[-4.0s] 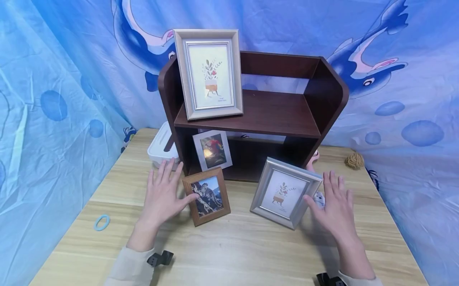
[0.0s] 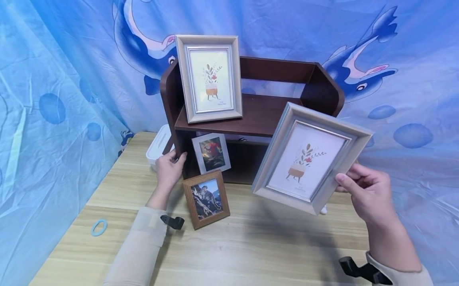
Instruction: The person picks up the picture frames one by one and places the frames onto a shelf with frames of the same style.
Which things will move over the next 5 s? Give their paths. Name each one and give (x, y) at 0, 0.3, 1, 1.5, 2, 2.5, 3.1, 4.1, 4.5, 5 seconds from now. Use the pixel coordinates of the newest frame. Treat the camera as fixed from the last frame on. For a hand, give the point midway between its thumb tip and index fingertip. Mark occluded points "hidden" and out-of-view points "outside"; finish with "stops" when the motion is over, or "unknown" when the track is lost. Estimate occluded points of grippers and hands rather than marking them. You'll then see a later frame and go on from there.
silver picture frame with flower print: (308, 160) (309, 141) (309, 98) (302, 88) (292, 84) (294, 83) (293, 85) stops
right hand: (336, 171) (340, 151) (331, 102) (322, 90) (313, 84) (312, 95) (313, 97) (327, 107) (329, 131) (329, 142)

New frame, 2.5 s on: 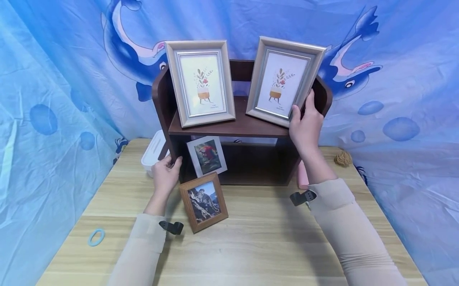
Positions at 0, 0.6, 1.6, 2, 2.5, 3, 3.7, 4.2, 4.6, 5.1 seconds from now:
left hand: (174, 158) (175, 158) (175, 157) (175, 158) (175, 158) (174, 157) (175, 158) (174, 158) (175, 158) (169, 165)
right hand: (301, 94) (303, 97) (315, 106) (319, 128) (319, 139) (313, 147) (297, 155) (290, 157) stops

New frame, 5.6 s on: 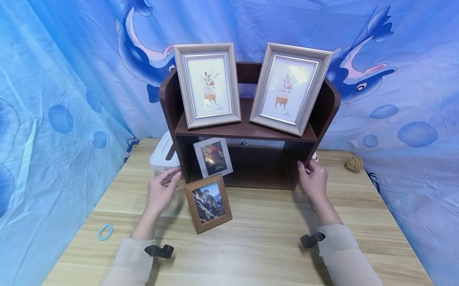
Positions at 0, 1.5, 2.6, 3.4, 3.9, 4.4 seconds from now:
small brown wooden frame with mountain photo: (209, 203) (209, 203) (209, 204) (219, 200) (232, 193) (245, 186)
left hand: (174, 172) (186, 199) (189, 205) (198, 194) (213, 185) (226, 177)

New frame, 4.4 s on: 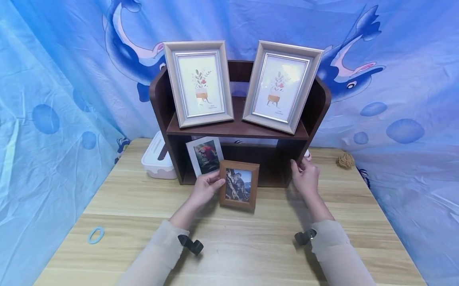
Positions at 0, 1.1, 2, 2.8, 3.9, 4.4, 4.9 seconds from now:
small brown wooden frame with mountain photo: (239, 185) (249, 166) (257, 155) (259, 156) stops
left hand: (220, 176) (231, 157) (239, 146) (241, 148) (242, 151) (235, 155) (222, 169)

